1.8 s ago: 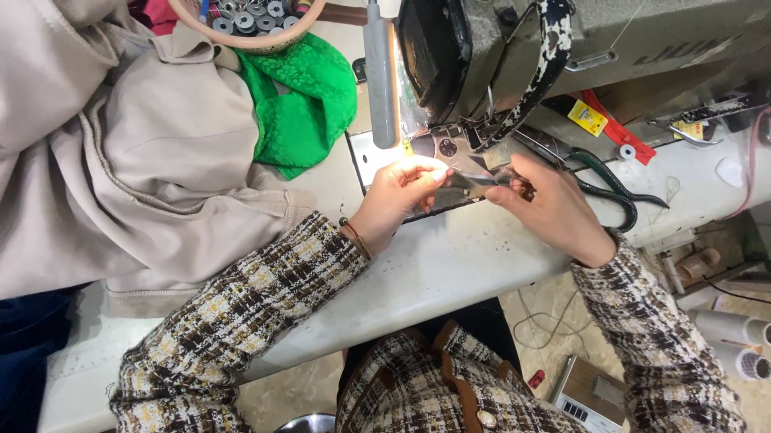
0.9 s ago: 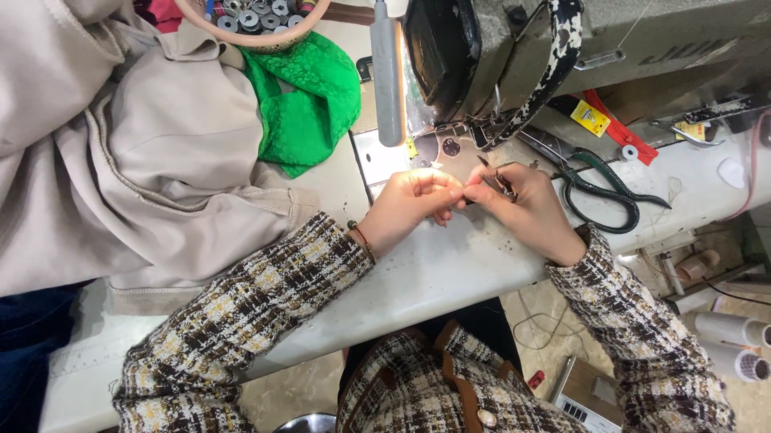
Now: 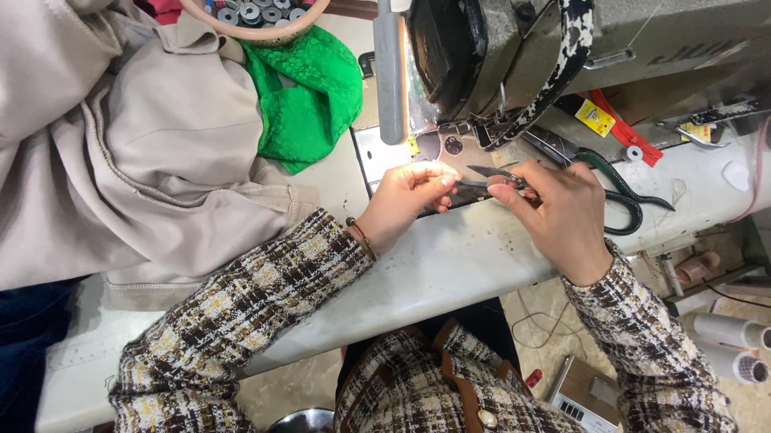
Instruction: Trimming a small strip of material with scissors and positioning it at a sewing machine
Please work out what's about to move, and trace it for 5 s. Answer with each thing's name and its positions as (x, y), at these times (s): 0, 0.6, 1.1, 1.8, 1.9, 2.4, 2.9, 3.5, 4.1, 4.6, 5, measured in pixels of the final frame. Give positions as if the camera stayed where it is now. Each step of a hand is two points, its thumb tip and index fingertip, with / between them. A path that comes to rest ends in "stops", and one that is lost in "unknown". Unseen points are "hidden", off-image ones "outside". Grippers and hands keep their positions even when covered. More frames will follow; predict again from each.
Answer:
small metal thread snips: (500, 180) (499, 182) (503, 190) (494, 202) (497, 201) (500, 194) (510, 191) (510, 193) (507, 204) (520, 236) (524, 184)
thin beige fabric strip: (458, 180) (460, 182) (469, 193) (475, 200) (474, 198) (468, 195) (470, 195) (471, 198) (474, 206) (478, 231) (458, 215)
left hand: (453, 177)/(459, 176) (455, 181)/(460, 181) (458, 189)/(463, 192) (467, 203)/(471, 199) (467, 201)/(471, 200) (462, 194)/(468, 191) (462, 194)/(466, 192) (466, 200)/(470, 200) (466, 207)/(476, 214) (471, 229)/(460, 244) (449, 213)/(438, 231)
right hand: (494, 188)/(513, 185) (490, 185)/(506, 195) (504, 186)/(512, 212) (482, 197)/(482, 194) (481, 195)/(484, 195) (488, 200)/(505, 192) (497, 195)/(519, 188) (500, 198)/(511, 200) (490, 195)/(487, 192) (488, 225)/(499, 240) (509, 193)/(530, 162)

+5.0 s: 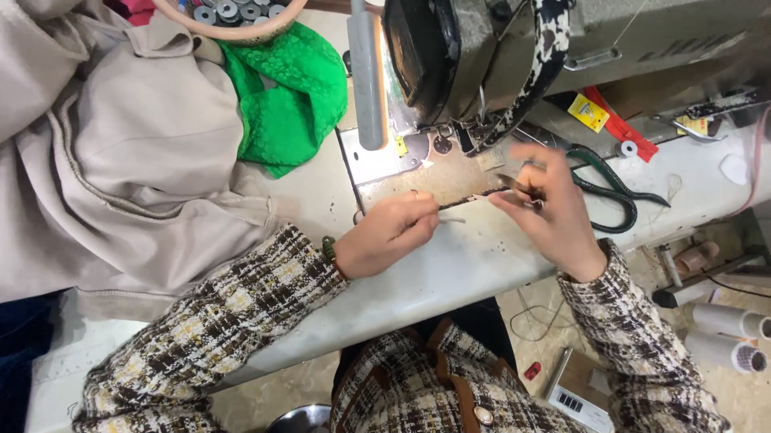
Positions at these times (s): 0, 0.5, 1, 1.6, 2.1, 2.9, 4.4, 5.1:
small metal thread snips: (516, 186) (494, 236) (516, 234) (522, 258) (533, 245) (525, 207) (469, 230) (509, 167)
thin beige fabric strip: (448, 219) (448, 222) (442, 230) (451, 253) (454, 246) (431, 205) (431, 178) (435, 176)
left hand: (438, 218)/(428, 236) (436, 209)/(423, 242) (437, 214)/(416, 234) (444, 230)/(424, 248) (443, 220)/(423, 239) (431, 198)/(412, 215) (437, 197)/(444, 196) (428, 193)/(440, 197)
right hand: (500, 196)/(521, 163) (460, 222)/(461, 225) (465, 245)/(474, 265) (472, 258)/(473, 277) (477, 239)/(487, 263) (477, 210)/(487, 232) (444, 228)/(442, 211) (597, 201)/(611, 155)

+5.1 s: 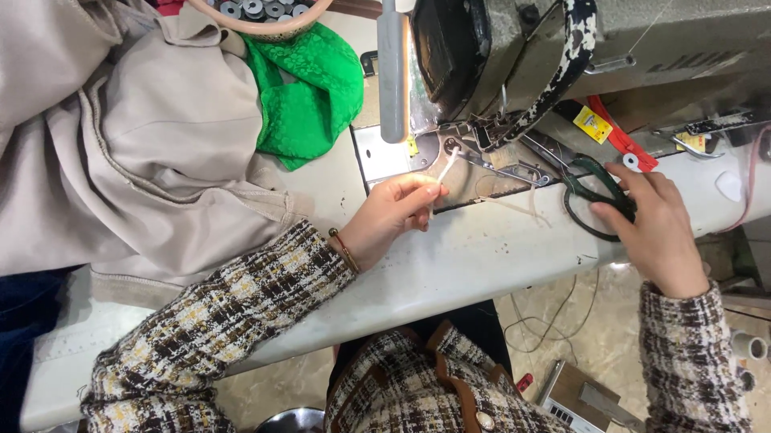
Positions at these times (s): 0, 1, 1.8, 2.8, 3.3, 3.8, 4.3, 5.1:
large green-handled scissors: (575, 174) (622, 206) (586, 161) stops
thin beige fabric strip: (443, 173) (444, 169) (466, 201) (475, 220) (483, 249) (490, 294) (480, 274) (485, 222)
left hand: (436, 190)/(447, 194) (435, 190)/(445, 192) (449, 205)/(449, 223) (463, 210)/(457, 235) (463, 216)/(452, 236) (486, 265)/(461, 289) (471, 246)/(455, 268) (458, 196)/(471, 209)
right hand: (598, 207)/(613, 163) (636, 260)/(668, 212) (584, 185)/(606, 139) (488, 227)/(488, 222) (499, 250)/(491, 265) (512, 303)/(505, 319) (502, 280)/(493, 296) (521, 230)/(518, 255)

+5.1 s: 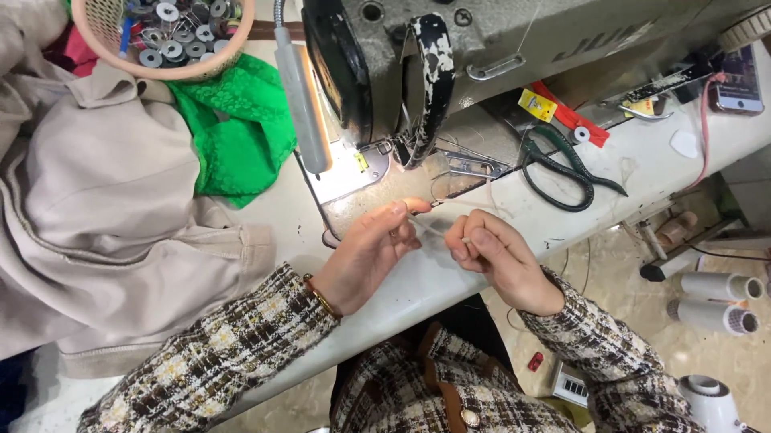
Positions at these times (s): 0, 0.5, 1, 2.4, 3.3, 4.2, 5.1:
large green-handled scissors: (534, 143) (534, 143) (534, 143) (534, 143) (552, 159) (531, 278) (535, 265)
thin beige fabric strip: (436, 229) (475, 274) (470, 281) (433, 189) (421, 179) (454, 201) (452, 191)
left hand: (405, 207)/(422, 218) (451, 294)/(452, 317) (463, 314)/(451, 311) (418, 207)/(434, 207) (414, 200)/(425, 201) (452, 211)/(454, 219) (448, 209)/(450, 219)
right hand: (472, 231)/(475, 256) (508, 253)/(517, 279) (502, 263)/(509, 286) (511, 154)/(511, 138) (558, 207)/(563, 146) (592, 328)/(531, 284) (568, 309)/(522, 287)

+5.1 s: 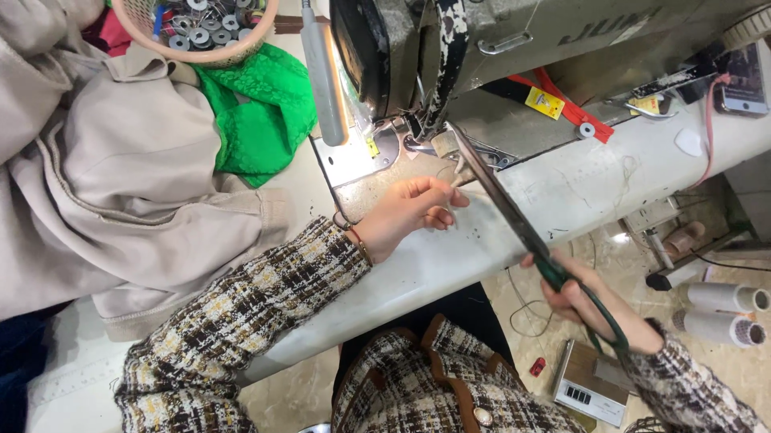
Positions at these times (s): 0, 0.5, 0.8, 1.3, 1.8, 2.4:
large green-handled scissors: (536, 248) (547, 149) (537, 130) stops
left hand: (454, 192)/(456, 202) (444, 181)/(448, 185) (442, 177)/(444, 177) (443, 171)/(446, 173) (450, 189)/(451, 189) (447, 188)/(451, 182)
right hand: (567, 290)/(523, 272) (542, 184)/(561, 136) (531, 155)/(554, 110) (458, 212)/(468, 183) (460, 188)/(460, 177) (459, 183)/(459, 176)

